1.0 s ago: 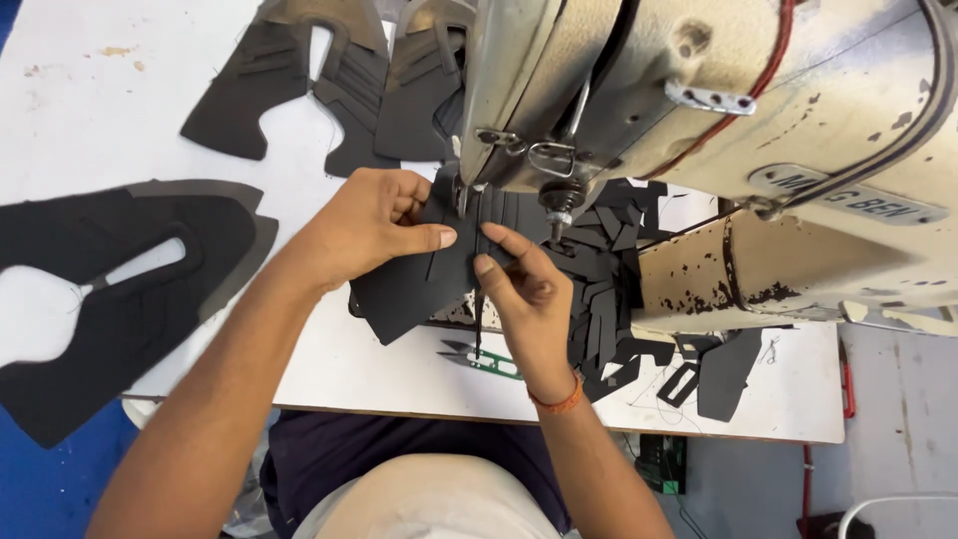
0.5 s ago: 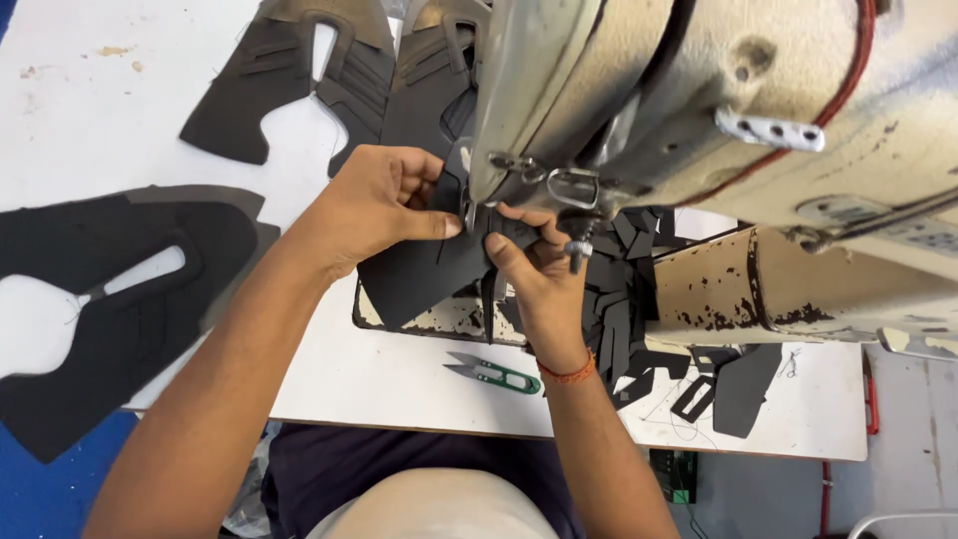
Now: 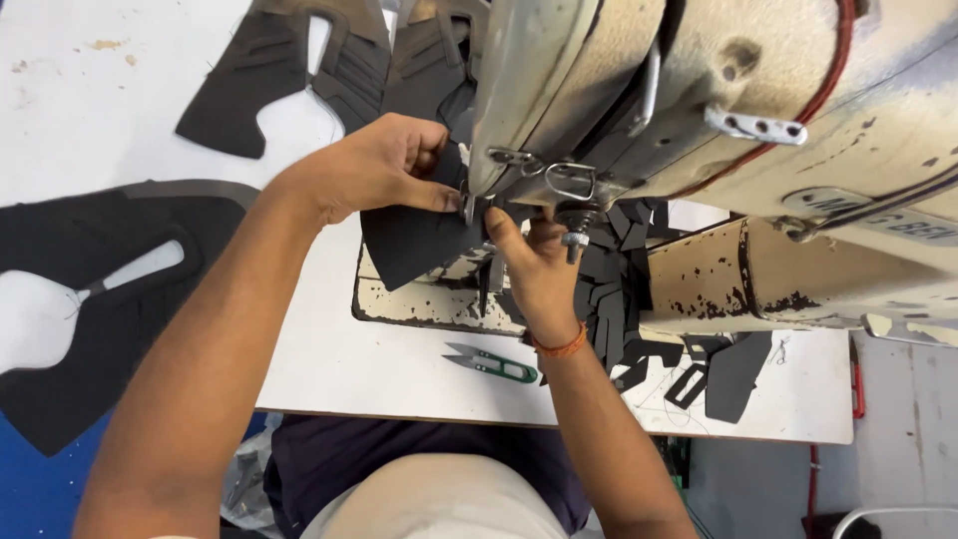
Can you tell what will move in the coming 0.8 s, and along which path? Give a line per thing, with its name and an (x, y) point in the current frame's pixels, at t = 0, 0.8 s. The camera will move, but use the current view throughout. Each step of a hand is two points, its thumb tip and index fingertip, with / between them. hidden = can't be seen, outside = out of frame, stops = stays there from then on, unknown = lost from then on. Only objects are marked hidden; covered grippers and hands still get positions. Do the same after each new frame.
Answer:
black shoe upper piece: (434, 228) (457, 249)
left hand: (460, 209)/(454, 187) (453, 214)/(443, 205)
right hand: (495, 215)/(505, 200) (475, 294)/(497, 241)

